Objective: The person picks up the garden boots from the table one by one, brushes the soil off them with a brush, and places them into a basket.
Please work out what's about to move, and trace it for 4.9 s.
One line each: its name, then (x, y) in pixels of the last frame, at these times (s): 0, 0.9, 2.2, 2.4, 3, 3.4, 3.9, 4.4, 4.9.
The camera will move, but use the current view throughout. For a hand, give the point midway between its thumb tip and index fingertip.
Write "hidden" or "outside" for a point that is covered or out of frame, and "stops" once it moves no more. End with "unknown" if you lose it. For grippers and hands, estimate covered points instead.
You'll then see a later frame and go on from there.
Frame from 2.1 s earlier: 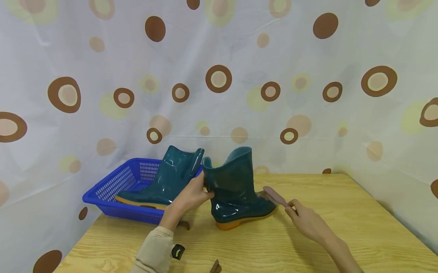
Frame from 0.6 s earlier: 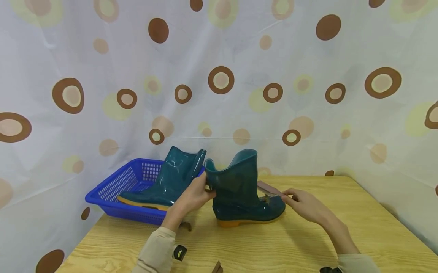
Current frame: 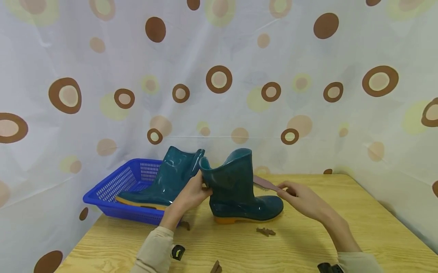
dark green rubber boot: (236, 193) (243, 192) (240, 198) (238, 197) (239, 192) (246, 195) stops
pink cleaning brush: (272, 187) (270, 190) (259, 189) (262, 190) (269, 170) (273, 168) (273, 168) (273, 174) (271, 171)
left hand: (218, 178) (249, 179) (232, 170) (231, 170) (227, 168) (231, 171) stops
right hand: (278, 189) (276, 192) (269, 194) (271, 193) (279, 178) stops

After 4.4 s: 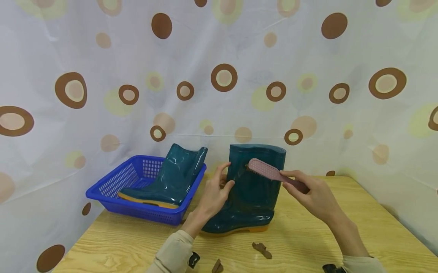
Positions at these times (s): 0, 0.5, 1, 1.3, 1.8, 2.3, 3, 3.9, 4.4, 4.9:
dark green rubber boot: (250, 195) (250, 195) (249, 195) (250, 195) (250, 196) (250, 195) (249, 196) (253, 195) (255, 174) (240, 155)
pink cleaning brush: (276, 174) (275, 172) (273, 181) (274, 179) (267, 188) (273, 181) (272, 190) (283, 180) (289, 175) (293, 173)
left hand: (237, 171) (238, 171) (237, 171) (236, 171) (236, 172) (238, 177) (238, 178) (239, 177) (240, 157) (225, 138)
right hand: (286, 178) (284, 176) (281, 183) (282, 182) (274, 188) (282, 184) (280, 190) (293, 183) (300, 177) (303, 176)

